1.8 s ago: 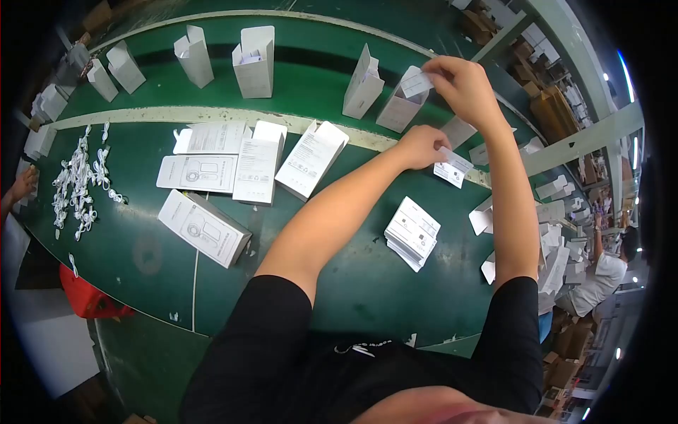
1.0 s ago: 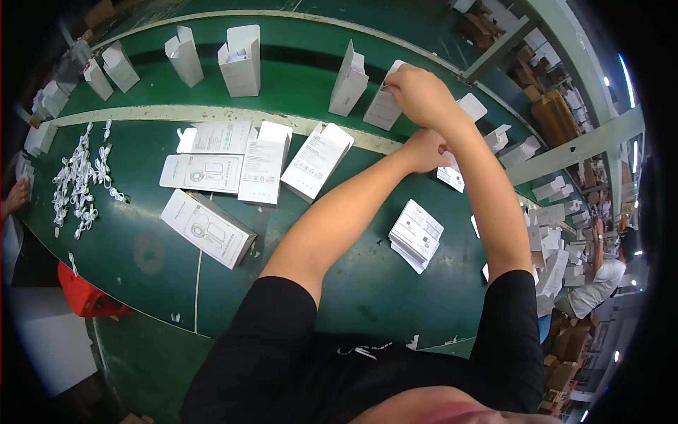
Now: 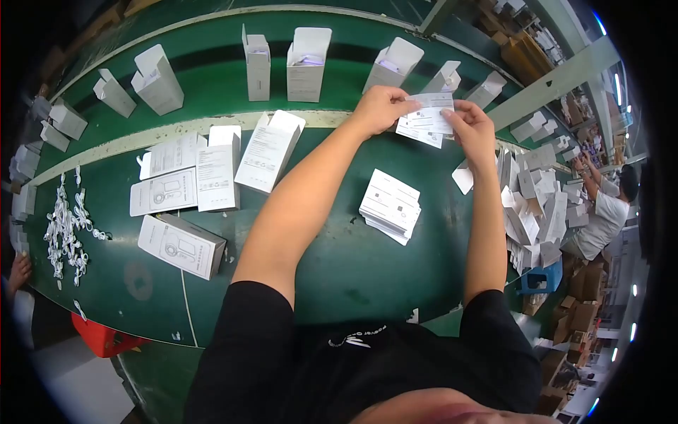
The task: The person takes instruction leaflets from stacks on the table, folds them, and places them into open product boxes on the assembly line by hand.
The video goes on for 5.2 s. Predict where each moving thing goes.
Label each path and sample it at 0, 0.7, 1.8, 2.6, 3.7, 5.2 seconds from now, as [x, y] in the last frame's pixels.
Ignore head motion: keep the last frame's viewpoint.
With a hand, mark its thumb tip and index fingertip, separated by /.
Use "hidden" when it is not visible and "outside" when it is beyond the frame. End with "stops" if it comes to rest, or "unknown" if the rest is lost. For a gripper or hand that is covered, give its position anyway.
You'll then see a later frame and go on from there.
small bunch of white leaflets: [422, 127] [424, 130] [423, 134] [423, 135] stops
folded white leaflet: [430, 105] [458, 81] [415, 73] hidden hidden hidden
folded white leaflet: hidden hidden hidden [432, 116] [290, 44] [239, 53]
left hand: [419, 107]/[411, 108] [419, 122]/[409, 115] [419, 123]/[408, 115] [422, 116]/[407, 115] [419, 128]/[413, 122] [425, 119]/[420, 109]
right hand: [447, 111]/[449, 106] [482, 81]/[470, 75] [418, 63]/[421, 59] [441, 73]/[453, 74] [292, 25]/[287, 18] [248, 28]/[243, 27]

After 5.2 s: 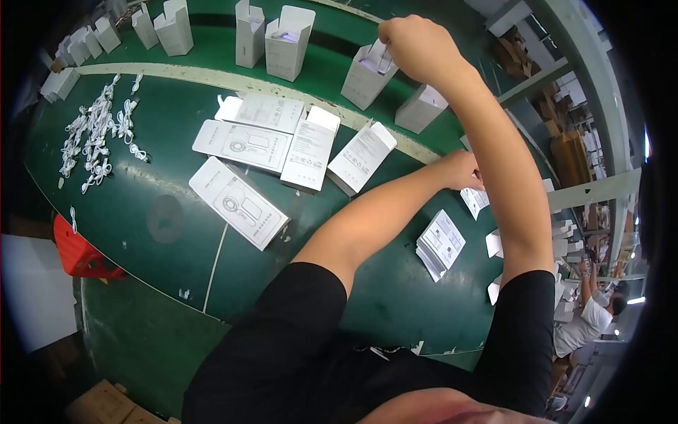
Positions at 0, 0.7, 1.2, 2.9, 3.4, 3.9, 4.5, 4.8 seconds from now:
small bunch of white leaflets: [476, 199] [472, 200] hidden [500, 177] [497, 188] hidden hidden hidden
folded white leaflet: [378, 56] [349, 59] hidden hidden hidden hidden hidden hidden
open white product box: hidden hidden [494, 122] [494, 122] [494, 122] [427, 98] [395, 83] [378, 80]
left hand: [485, 183]/[483, 173] [490, 184]/[497, 155] [484, 192]/[477, 184] [503, 158]/[501, 154] [509, 172]/[497, 171] [444, 79]/[449, 80] [434, 82]/[434, 76] [454, 104]/[458, 96]
right hand: [398, 41]/[391, 36] [362, 59]/[353, 62] [343, 56]/[343, 52] [535, 134]/[552, 126] [511, 190]/[507, 181] [422, 101]/[438, 89] [408, 105]/[422, 93] [408, 109]/[423, 89]

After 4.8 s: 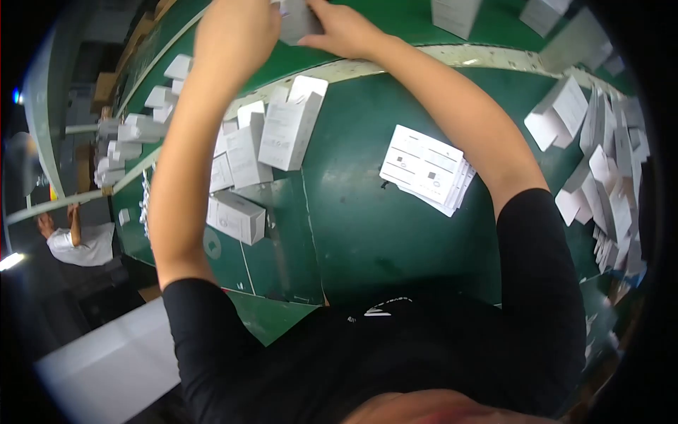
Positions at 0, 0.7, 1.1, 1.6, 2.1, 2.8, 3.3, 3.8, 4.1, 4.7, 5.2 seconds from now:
thick fanned bunch of white leaflets: hidden [437, 175] [435, 174] [433, 172] outside outside outside [221, 5] outside [197, 17] [169, 28]
folded white leaflet: hidden hidden hidden hidden hidden hidden hidden outside outside outside [196, 19]
open white product box: [297, 21] [251, 27] [232, 40] stops
left hand: [289, 12]/outside [415, 199]/[433, 172] [413, 200]/[424, 175] [414, 194]/[423, 173] outside outside outside outside outside [200, 13]/[213, 10] [167, 28]/[181, 18]
right hand: [303, 39]/[308, 3] [298, 34]/[311, 3] [300, 37]/[310, 8] [291, 30]/[296, 8] outside outside outside outside outside outside [184, 2]/outside

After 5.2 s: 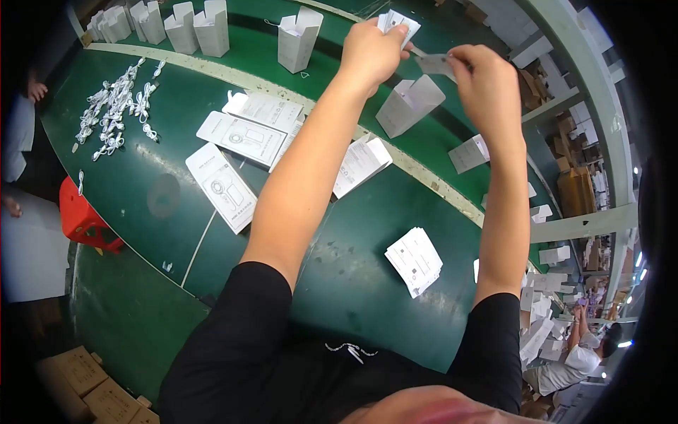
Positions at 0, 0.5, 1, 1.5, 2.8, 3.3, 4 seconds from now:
thick fanned bunch of white leaflets: [398, 28] [383, 9] [373, 1] [378, 10] [445, 35] [408, 12] [409, 13]
folded white leaflet: [436, 66] [405, 83] hidden hidden hidden hidden hidden
folded white leaflet: hidden hidden hidden hidden [465, 63] [441, 87] hidden
left hand: [406, 29]/[406, 34] [397, 11]/[398, 13] [386, 2]/[390, 5] [382, 1]/[389, 8] [461, 54]/[453, 46] [421, 10]/[425, 17] [421, 12]/[415, 11]
right hand: [457, 59]/[455, 56] [413, 66]/[413, 63] [402, 67]/[398, 66] [384, 74]/[381, 71] [492, 50]/[481, 43] [457, 73]/[460, 70] [416, 81]/[415, 79]

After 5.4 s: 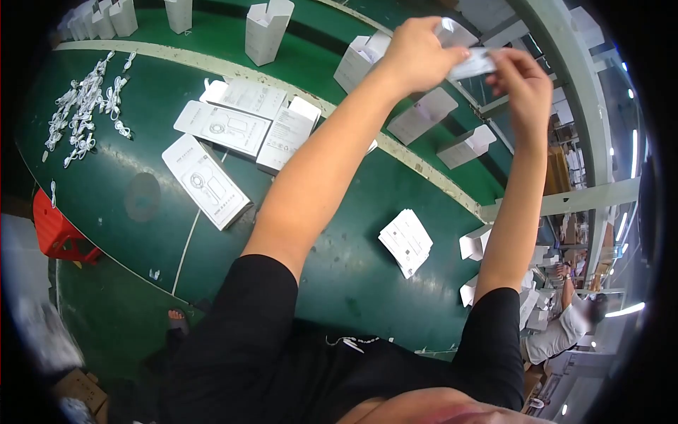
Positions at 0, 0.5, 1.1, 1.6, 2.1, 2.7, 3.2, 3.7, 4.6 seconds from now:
thick fanned bunch of white leaflets: [456, 35] [416, 26] [413, 7] [469, 55] [468, 59] [443, 43] [439, 38] [437, 36] [447, 44]
folded white leaflet: [472, 64] [431, 97] [403, 93] hidden hidden hidden hidden hidden hidden
folded white leaflet: hidden hidden hidden hidden [485, 99] [494, 75] [434, 93] hidden hidden
left hand: [462, 53]/[449, 39] [422, 0]/[425, 6] [433, 15]/[428, 8] [478, 97]/[461, 70] [486, 74]/[471, 67] [460, 58]/[459, 48] [448, 48]/[447, 44] [461, 41]/[453, 52] [466, 65]/[449, 51]
right hand: [500, 59]/[494, 55] [449, 85]/[448, 81] [414, 102]/[408, 93] [482, 61]/[486, 47] [508, 94]/[496, 90] [513, 74]/[511, 71] [447, 85]/[445, 77] [425, 82]/[427, 74] [485, 56]/[482, 45]

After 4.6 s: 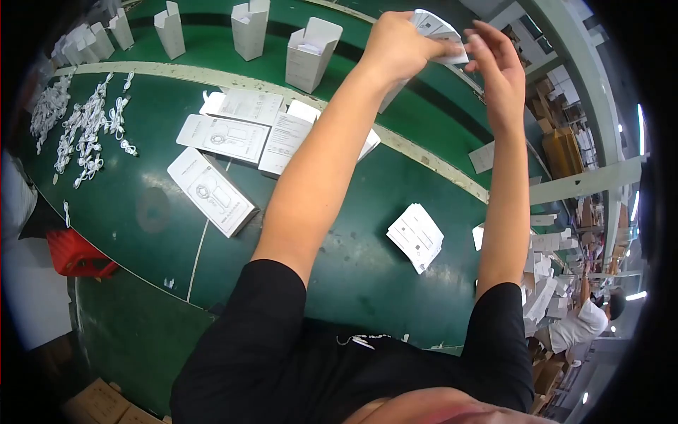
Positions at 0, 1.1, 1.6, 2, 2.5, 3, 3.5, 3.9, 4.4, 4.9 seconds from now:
thick fanned bunch of white leaflets: [436, 31] [466, 64] [458, 59] [458, 57] [454, 56] [464, 62] [481, 85] [464, 69] [462, 66] [459, 63]
folded white leaflet: [450, 51] [533, 94] [496, 133] [483, 125] hidden hidden hidden hidden hidden hidden
folded white leaflet: hidden hidden hidden hidden hidden hidden [492, 113] [557, 121] [510, 155] hidden
left hand: [459, 50]/[440, 38] [479, 80]/[478, 74] [471, 75]/[467, 71] [469, 74]/[467, 74] [467, 60]/[464, 65] [480, 94]/[466, 73] [495, 106]/[484, 97] [481, 84]/[479, 79] [474, 81]/[472, 76] [475, 76]/[472, 74]
right hand: [476, 39]/[473, 27] [547, 95]/[545, 94] [509, 125]/[509, 122] [487, 118]/[489, 116] [470, 120]/[471, 119] [490, 77]/[488, 68] [521, 115]/[509, 105] [569, 122]/[567, 124] [515, 148]/[514, 152] [496, 147]/[495, 143]

